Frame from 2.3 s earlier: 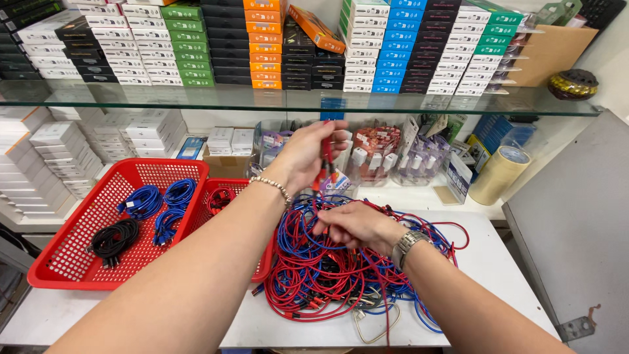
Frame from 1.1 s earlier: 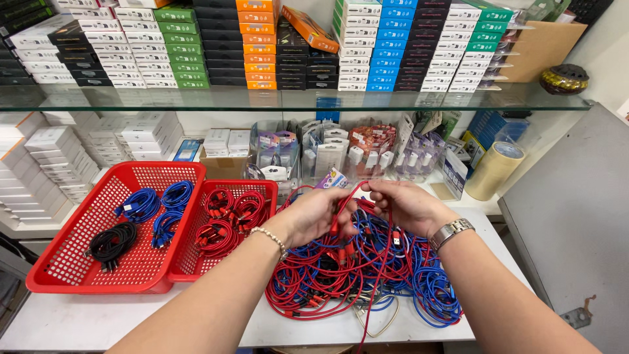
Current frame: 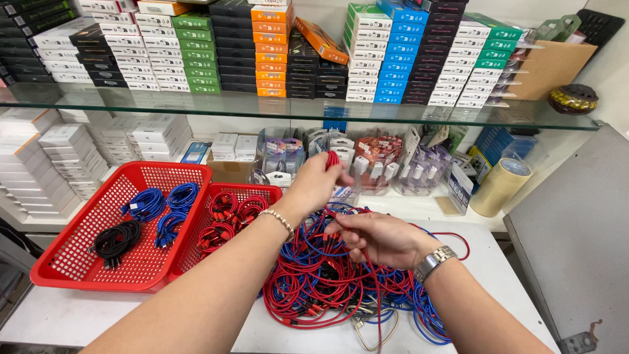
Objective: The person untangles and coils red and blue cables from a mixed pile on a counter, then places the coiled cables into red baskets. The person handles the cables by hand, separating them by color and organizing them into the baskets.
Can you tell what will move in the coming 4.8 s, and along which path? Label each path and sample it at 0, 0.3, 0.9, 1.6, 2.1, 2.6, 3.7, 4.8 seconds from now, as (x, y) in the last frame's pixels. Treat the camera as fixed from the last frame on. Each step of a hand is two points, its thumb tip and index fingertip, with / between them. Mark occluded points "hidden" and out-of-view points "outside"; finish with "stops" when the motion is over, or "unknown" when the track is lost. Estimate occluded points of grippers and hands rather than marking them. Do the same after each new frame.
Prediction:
red charging cable: (334, 177) (346, 209) (339, 215) (312, 187) (327, 217) (345, 198) (316, 206) (231, 248)
left hand: (344, 160)/(352, 167) (350, 183)/(350, 207) (341, 199)/(330, 222) (314, 163)/(319, 175) (337, 195)/(333, 216) (344, 199)/(349, 200) (310, 201)/(315, 205) (224, 248)/(218, 242)
right hand: (341, 215)/(332, 229) (386, 190)/(379, 200) (376, 199)/(372, 212) (324, 202)/(317, 202) (342, 199)/(336, 196) (365, 187)/(357, 189) (335, 199)/(324, 205) (246, 242)/(247, 242)

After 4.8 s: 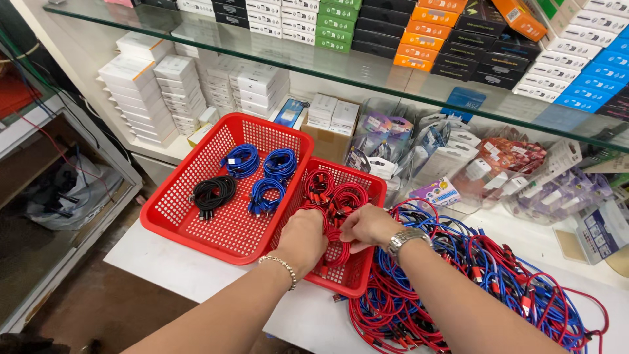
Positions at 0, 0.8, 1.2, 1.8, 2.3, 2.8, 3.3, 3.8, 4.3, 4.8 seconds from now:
red charging cable: (334, 248) (350, 259) (359, 265) stops
blue charging cable: hidden hidden hidden hidden hidden (544, 258) (496, 262) (494, 204) (498, 279) (467, 213)
left hand: (321, 239)/(315, 230) (382, 230)/(377, 230) (494, 268)/(485, 266) (489, 275)/(482, 273) (457, 262)/(453, 264) (477, 269)/(474, 270) (508, 222)/(513, 231) (502, 170)/(518, 177) (557, 269)/(545, 267) (483, 160)/(504, 184)
right hand: (341, 237)/(341, 236) (392, 227)/(391, 230) (515, 276)/(519, 277) (537, 279)/(537, 272) (464, 292)/(482, 254) (560, 241)/(550, 235) (606, 250)/(559, 245) (491, 284)/(474, 259) (577, 207)/(551, 193) (519, 245)/(516, 250)

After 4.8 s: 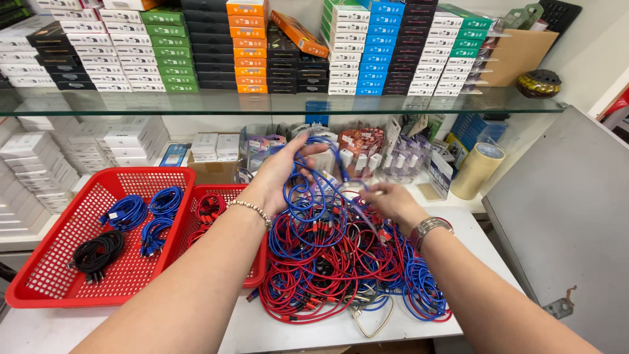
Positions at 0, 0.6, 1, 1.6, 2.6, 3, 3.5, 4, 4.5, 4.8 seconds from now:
blue charging cable: (314, 182) (333, 205) (333, 202) (343, 180) (336, 210) (345, 203) (343, 206) (350, 201) (348, 193) (340, 185)
left hand: (302, 138)/(321, 151) (312, 179)/(310, 192) (347, 184)/(348, 183) (328, 163)/(332, 169) (345, 200)/(346, 205) (350, 186)/(352, 190) (341, 195)/(341, 200) (356, 186)/(355, 189) (341, 198)/(346, 199) (328, 182)/(331, 181)
right hand: (361, 195)/(363, 200) (405, 151)/(399, 155) (365, 178)/(357, 159) (377, 153)/(377, 164) (356, 200)/(353, 198) (362, 202)/(360, 205) (364, 196)/(355, 205) (364, 191)/(361, 198) (387, 166)/(379, 177) (383, 167)/(378, 179)

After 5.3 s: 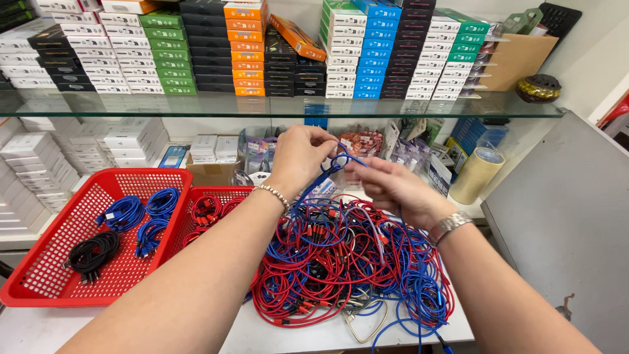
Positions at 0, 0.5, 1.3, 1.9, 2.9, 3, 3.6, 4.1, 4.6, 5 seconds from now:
blue charging cable: (332, 167) (341, 164) (318, 198) (321, 197) (341, 213) (353, 205) (324, 207) (317, 185) (309, 198) (329, 197)
left hand: (332, 142)/(332, 142) (337, 142)/(336, 148) (301, 168)/(300, 178) (285, 170)/(293, 172) (348, 210)/(344, 219) (358, 202)/(353, 215) (318, 176)/(321, 191) (300, 143)/(312, 143) (312, 157)/(323, 163) (339, 181)/(351, 196)
right hand: (360, 165)/(342, 174) (343, 170)/(350, 176) (353, 191)/(354, 203) (335, 206)/(346, 209) (374, 176)/(371, 179) (372, 180)/(373, 180) (359, 186)/(346, 195) (347, 215)/(342, 230) (319, 238)/(309, 257) (375, 165)/(378, 176)

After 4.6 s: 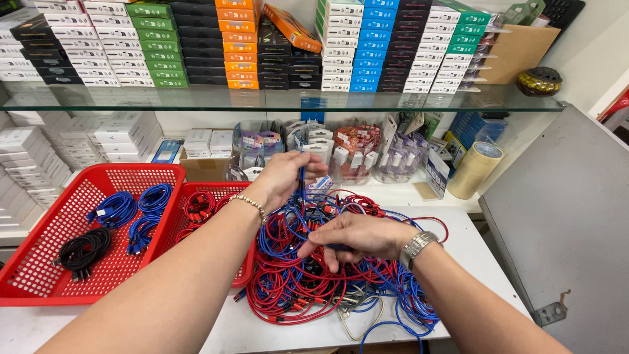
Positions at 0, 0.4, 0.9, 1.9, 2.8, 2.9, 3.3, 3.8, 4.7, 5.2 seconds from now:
blue charging cable: (305, 197) (325, 196) (317, 182) (318, 161) (300, 176) (290, 171) (308, 173) (347, 167) (317, 233) (319, 220)
left hand: (309, 154)/(320, 161) (335, 179)/(348, 194) (315, 148)/(329, 154) (297, 132)/(300, 131) (275, 168)/(280, 157) (265, 162)/(269, 151) (316, 163)/(324, 170) (331, 134)/(337, 140) (339, 227)/(326, 243) (330, 196)/(321, 208)
right hand: (315, 238)/(305, 257) (373, 164)/(376, 174) (332, 222)/(319, 240) (348, 198)/(342, 205) (394, 175)/(378, 184) (378, 190)/(366, 199) (336, 212)/(329, 225) (382, 173)/(368, 181) (385, 198)/(375, 193) (378, 181)/(375, 187)

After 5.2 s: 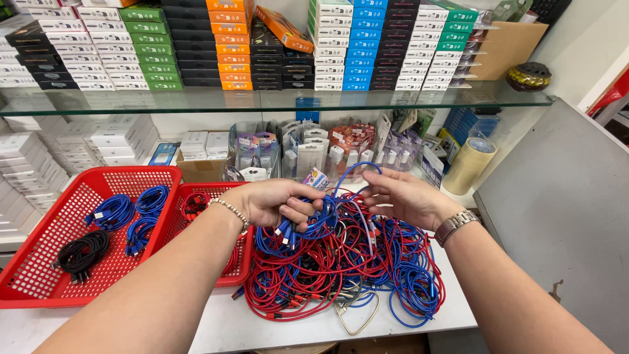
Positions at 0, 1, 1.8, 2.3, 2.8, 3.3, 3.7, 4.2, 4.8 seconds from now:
blue charging cable: (313, 216) (309, 193) (325, 176) (332, 185) (341, 179) (337, 187) (333, 192) (297, 187) (197, 196)
left hand: (322, 191)/(314, 203) (315, 172)/(318, 187) (310, 147)/(311, 160) (324, 180)/(322, 187) (327, 173)/(331, 179) (328, 180)/(329, 186) (324, 184)/(318, 190) (286, 184)/(285, 191) (190, 200)/(189, 197)
right hand: (370, 176)/(368, 182) (350, 152)/(336, 167) (341, 170)/(331, 178) (357, 177)/(350, 186) (357, 179)/(347, 177) (362, 172)/(336, 184) (341, 187)/(333, 167) (306, 185)/(300, 184) (212, 184)/(210, 183)

